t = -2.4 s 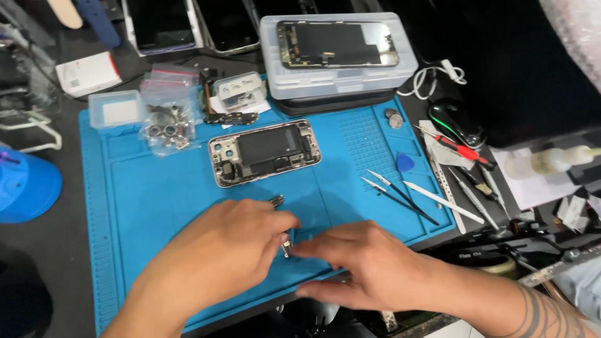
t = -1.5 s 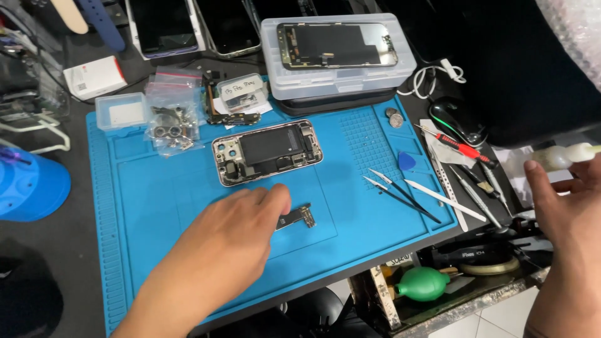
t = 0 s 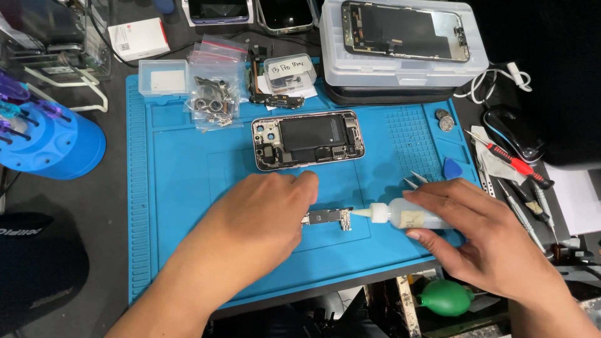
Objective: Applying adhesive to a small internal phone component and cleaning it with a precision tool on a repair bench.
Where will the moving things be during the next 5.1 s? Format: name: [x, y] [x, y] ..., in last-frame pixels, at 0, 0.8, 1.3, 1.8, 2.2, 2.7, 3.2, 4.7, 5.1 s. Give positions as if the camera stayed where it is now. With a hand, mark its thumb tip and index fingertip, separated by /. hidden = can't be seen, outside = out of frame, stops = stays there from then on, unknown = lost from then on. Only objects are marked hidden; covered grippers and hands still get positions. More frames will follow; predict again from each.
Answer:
small phone logic board: [324, 217] [325, 217] [324, 217] [324, 217] [324, 216] [325, 217] [331, 215] [321, 205] [318, 207]
translucent squeeze bottle with nozzle: [408, 215] [410, 216] [412, 217] [411, 221] [410, 223] [414, 223] [419, 220] [407, 217] [393, 219]
left hand: [271, 212]/[284, 219] [277, 214]/[287, 219] [274, 216]/[286, 218] [271, 214]/[287, 216] [274, 213]/[289, 217] [278, 216]/[291, 215] [282, 216]/[296, 215] [308, 210]/[287, 211] [285, 211]/[280, 216]
right hand: [413, 237]/[406, 198] [411, 237]/[405, 201] [414, 237]/[409, 202] [414, 241]/[406, 206] [416, 244]/[404, 209] [420, 244]/[408, 209] [421, 242]/[415, 205] [405, 247]/[407, 200] [391, 239]/[391, 204]

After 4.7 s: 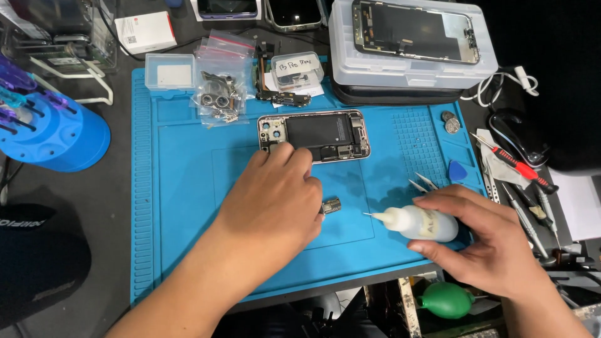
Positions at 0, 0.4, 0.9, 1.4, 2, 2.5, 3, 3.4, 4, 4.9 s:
translucent squeeze bottle with nozzle: [419, 223] [403, 224] [400, 222] [394, 219] [395, 219] [403, 220] [403, 222] [403, 222] [406, 223] [398, 227]
left hand: [315, 212]/[294, 212] [291, 212]/[286, 217] [288, 206]/[287, 218] [289, 208]/[288, 216] [287, 206]/[288, 220] [284, 206]/[286, 222] [286, 210]/[287, 222] [289, 212]/[288, 220] [288, 210]/[287, 222] [286, 207]/[287, 219]
right hand: [413, 251]/[416, 204] [399, 243]/[400, 208] [396, 242]/[396, 206] [391, 239]/[392, 203] [391, 238]/[393, 202] [400, 237]/[402, 203] [399, 240]/[400, 205] [399, 239]/[400, 206] [401, 241]/[401, 207] [394, 245]/[391, 211]

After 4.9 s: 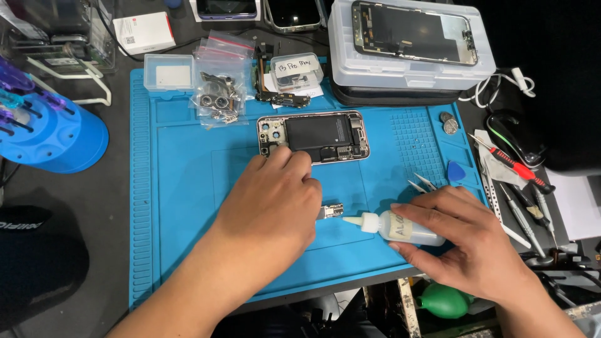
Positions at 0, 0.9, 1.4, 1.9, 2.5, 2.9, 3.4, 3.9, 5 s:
small phone logic board: [329, 211] [317, 209] [318, 209] [323, 209] [330, 210] [334, 210] stops
translucent squeeze bottle with nozzle: [402, 227] outside outside outside outside hidden hidden hidden hidden
perforated metal tweezers: [490, 188] [490, 188] [490, 188] [458, 200] [408, 220] [387, 216] stops
left hand: [288, 208]/[289, 220] [305, 223]/[300, 205] [302, 223]/[301, 206] [307, 222]/[294, 212] [314, 224]/[297, 218] [318, 219]/[302, 217] [314, 216]/[302, 223] [315, 217]/[303, 222] [309, 215]/[302, 224]
right hand: [395, 245]/[393, 211] [588, 201]/outside outside [532, 173]/[537, 169] [405, 225]/[389, 213] [385, 229]/[371, 211] [384, 226]/[372, 211] [384, 226]/[372, 211] [387, 225]/[368, 207]

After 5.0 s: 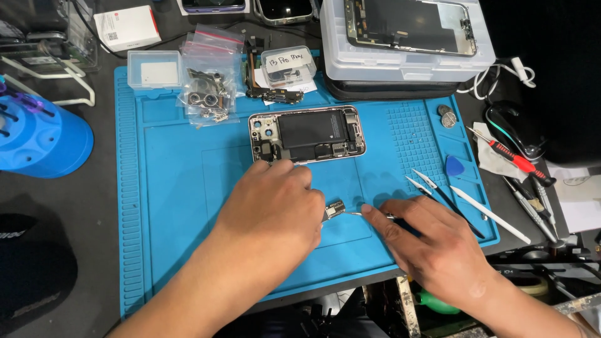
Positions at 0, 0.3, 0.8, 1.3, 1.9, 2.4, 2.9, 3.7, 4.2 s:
left hand: [303, 219]/[297, 227] [310, 223]/[300, 229] [315, 227]/[301, 240] [315, 228]/[301, 240] [315, 226]/[302, 238] [319, 227]/[303, 239] [313, 222]/[304, 237] [320, 224]/[304, 237] [320, 224]/[304, 237]
right hand: [384, 228]/[364, 210] [379, 226]/[366, 210] [370, 232]/[358, 215] stops

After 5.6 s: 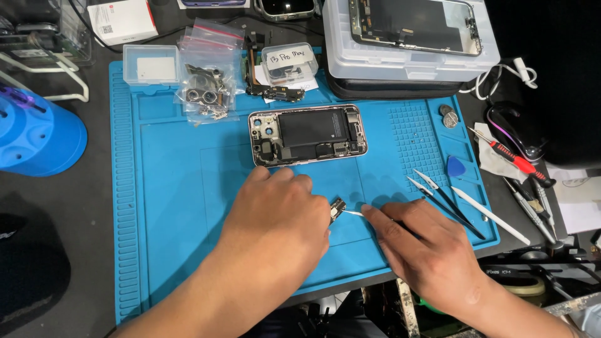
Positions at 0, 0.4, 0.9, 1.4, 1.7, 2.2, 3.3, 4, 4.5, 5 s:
left hand: [317, 224]/[302, 240] [320, 226]/[302, 239] [317, 230]/[304, 237] [319, 229]/[305, 236] [320, 231]/[304, 239] [316, 220]/[320, 228] [306, 222]/[311, 237] [305, 223]/[311, 236] [303, 223]/[313, 236] [331, 234]/[319, 218]

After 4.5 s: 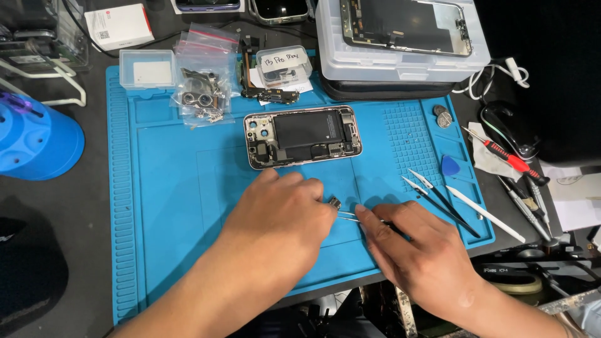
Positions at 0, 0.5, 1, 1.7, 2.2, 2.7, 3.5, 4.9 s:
left hand: [299, 223]/[309, 236] [327, 234]/[314, 218] [286, 222]/[311, 218] [282, 228]/[314, 219] [286, 229]/[315, 217] [290, 224]/[325, 215] [305, 215]/[321, 224] [285, 228]/[319, 215]

